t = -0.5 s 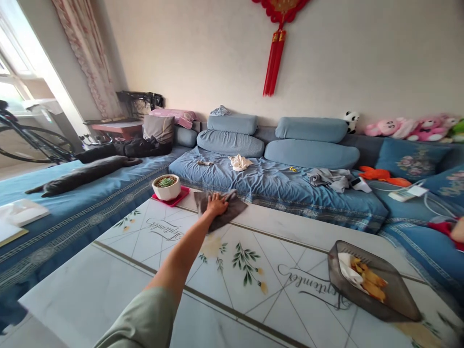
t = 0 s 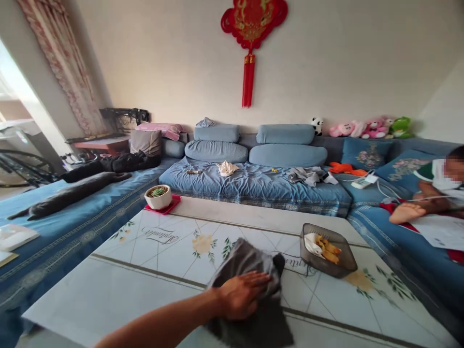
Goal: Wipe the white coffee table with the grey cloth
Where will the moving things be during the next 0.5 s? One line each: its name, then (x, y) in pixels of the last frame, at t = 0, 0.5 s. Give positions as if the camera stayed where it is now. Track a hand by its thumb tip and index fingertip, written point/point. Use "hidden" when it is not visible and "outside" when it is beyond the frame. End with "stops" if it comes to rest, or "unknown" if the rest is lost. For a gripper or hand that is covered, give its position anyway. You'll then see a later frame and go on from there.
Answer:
grey cloth: (250, 290) (245, 253)
left hand: (256, 301)/(269, 281) (246, 253)/(248, 239)

